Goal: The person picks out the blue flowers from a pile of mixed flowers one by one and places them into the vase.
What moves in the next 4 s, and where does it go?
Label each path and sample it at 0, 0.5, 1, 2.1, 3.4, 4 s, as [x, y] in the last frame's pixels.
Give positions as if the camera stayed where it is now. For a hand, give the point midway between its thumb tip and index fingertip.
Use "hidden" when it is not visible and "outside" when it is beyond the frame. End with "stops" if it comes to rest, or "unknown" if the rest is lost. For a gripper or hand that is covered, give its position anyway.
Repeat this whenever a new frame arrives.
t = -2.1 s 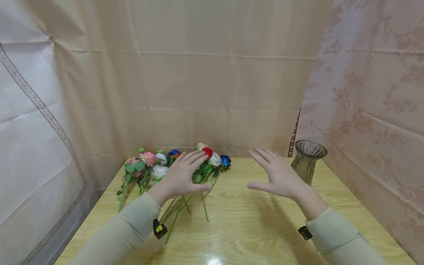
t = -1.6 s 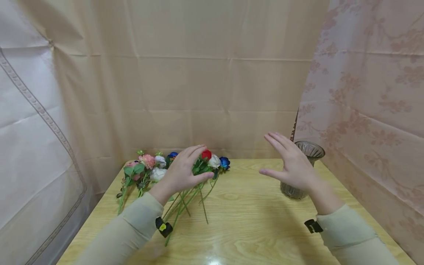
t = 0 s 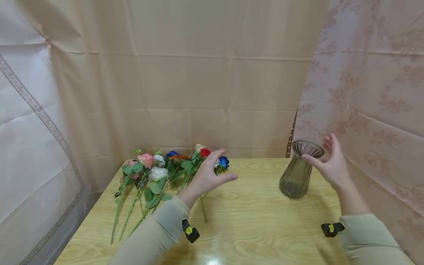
smoky ribbed glass vase: [299, 171] [299, 171] [299, 171] [300, 170] [289, 171] [272, 173]
left hand: [232, 162] [237, 166] [243, 170] [251, 176] [243, 174] [232, 174]
right hand: [320, 143] [317, 151] [310, 157] [302, 162] [291, 163] [275, 166]

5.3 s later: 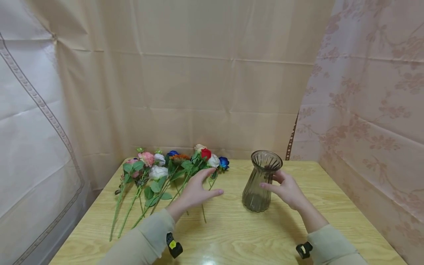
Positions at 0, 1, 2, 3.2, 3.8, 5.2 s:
cream rose: [199, 148] [199, 148] [199, 148] [199, 148] [200, 148] [197, 134]
left hand: [221, 178] [200, 162] [185, 167] [185, 187] [183, 189] [182, 178]

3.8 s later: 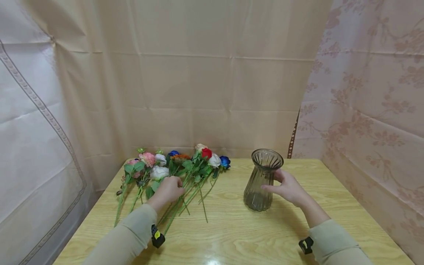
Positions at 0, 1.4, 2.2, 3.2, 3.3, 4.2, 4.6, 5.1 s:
cream rose: [200, 147] [197, 133] [219, 141] [241, 171] stops
left hand: [184, 189] [183, 178] [198, 185] [213, 204] [213, 205] [214, 202] [212, 189] [202, 167]

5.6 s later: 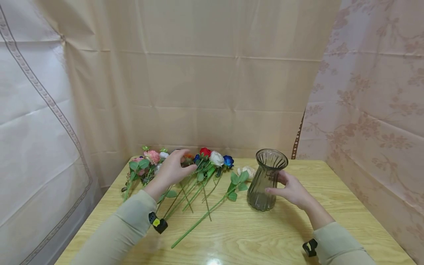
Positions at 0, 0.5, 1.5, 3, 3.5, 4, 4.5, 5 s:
red rose: [205, 152] [205, 152] [205, 152] [204, 145] [207, 136] [219, 136] [231, 147] [242, 162]
left hand: [195, 158] [189, 164] [187, 185] [183, 187] [188, 181] [196, 181] [204, 191] [210, 203]

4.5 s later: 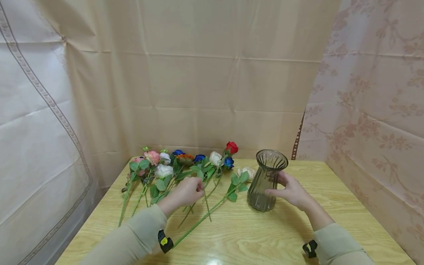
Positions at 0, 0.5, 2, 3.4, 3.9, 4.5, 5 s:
red rose: [231, 148] [242, 163] [249, 174] stops
left hand: [204, 192] [210, 204] [210, 194] [197, 172] [193, 179] [192, 189] [202, 188]

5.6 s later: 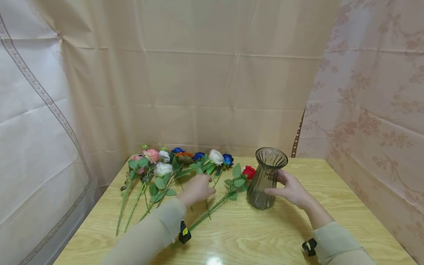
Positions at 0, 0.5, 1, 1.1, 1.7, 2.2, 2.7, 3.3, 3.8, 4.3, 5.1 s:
blue rose: [227, 159] [227, 159] [227, 159] [228, 159] [225, 156] [229, 148] [227, 130] [221, 119] [208, 124] [198, 133] [195, 134]
left hand: [215, 186] [214, 191] [212, 192] [213, 191] [213, 191] [212, 182] [212, 170] [208, 165] [199, 173] [194, 183] [195, 185]

